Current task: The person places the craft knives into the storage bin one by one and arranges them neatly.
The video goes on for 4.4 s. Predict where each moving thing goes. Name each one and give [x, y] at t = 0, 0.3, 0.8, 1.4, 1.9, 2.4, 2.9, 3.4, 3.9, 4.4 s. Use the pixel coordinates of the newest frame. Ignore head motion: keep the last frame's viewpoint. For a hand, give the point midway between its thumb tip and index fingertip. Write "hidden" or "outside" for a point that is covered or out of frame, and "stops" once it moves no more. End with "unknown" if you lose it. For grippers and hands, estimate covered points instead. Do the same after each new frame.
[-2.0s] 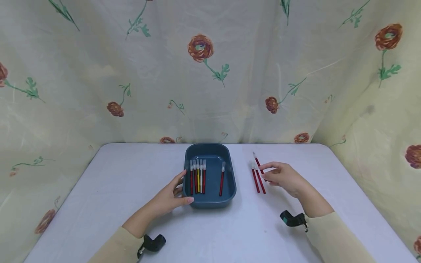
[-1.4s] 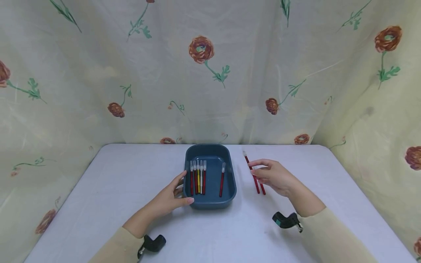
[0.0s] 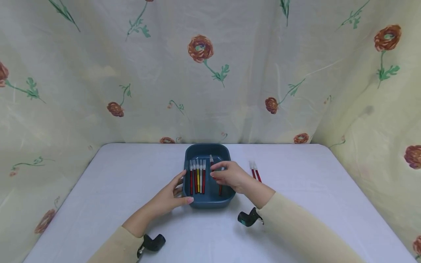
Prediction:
red craft knife with clear cap: [215, 169] [211, 174] stops
right hand: [215, 168] [212, 172] [210, 173] [210, 176] [211, 176] [211, 173] [219, 170] [236, 168] [253, 172] [261, 177]

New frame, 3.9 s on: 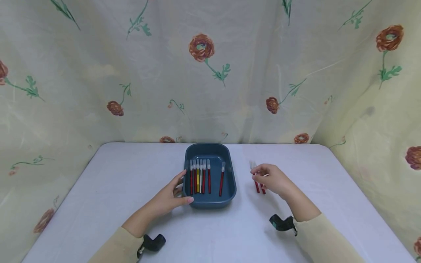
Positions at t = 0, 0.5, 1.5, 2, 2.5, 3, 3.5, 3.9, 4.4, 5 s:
red craft knife with clear cap: [259, 178] [259, 178] [261, 178] [261, 178] [262, 178] [262, 172] [256, 167] [248, 165] [235, 165] [222, 167]
right hand: [253, 172] [262, 177] [262, 181] [262, 180] [263, 180] [262, 172] [257, 166] [250, 164] [238, 166] [223, 168]

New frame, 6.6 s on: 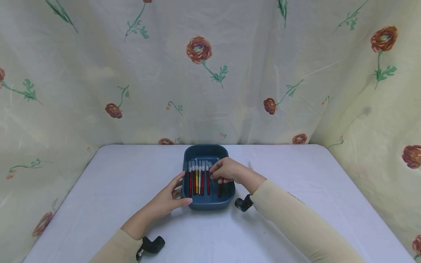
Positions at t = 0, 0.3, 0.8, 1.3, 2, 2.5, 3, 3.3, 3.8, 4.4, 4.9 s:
right hand: [216, 172] [215, 172] [218, 171] [230, 169] [248, 174] [253, 178] [255, 180] [256, 180] [256, 181] [257, 181] [257, 175]

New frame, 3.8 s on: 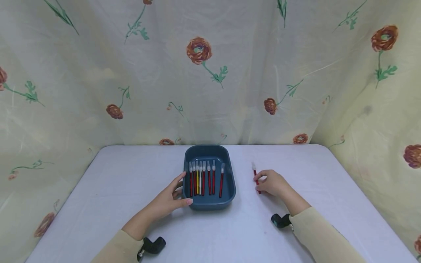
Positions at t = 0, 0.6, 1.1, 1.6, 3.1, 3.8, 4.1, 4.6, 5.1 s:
red craft knife with clear cap: [257, 178] [258, 179] [257, 173] [251, 169] [224, 170] [223, 173] [223, 174] [221, 177] [222, 180]
right hand: [257, 181] [258, 181] [257, 175] [251, 169] [224, 168] [222, 168] stops

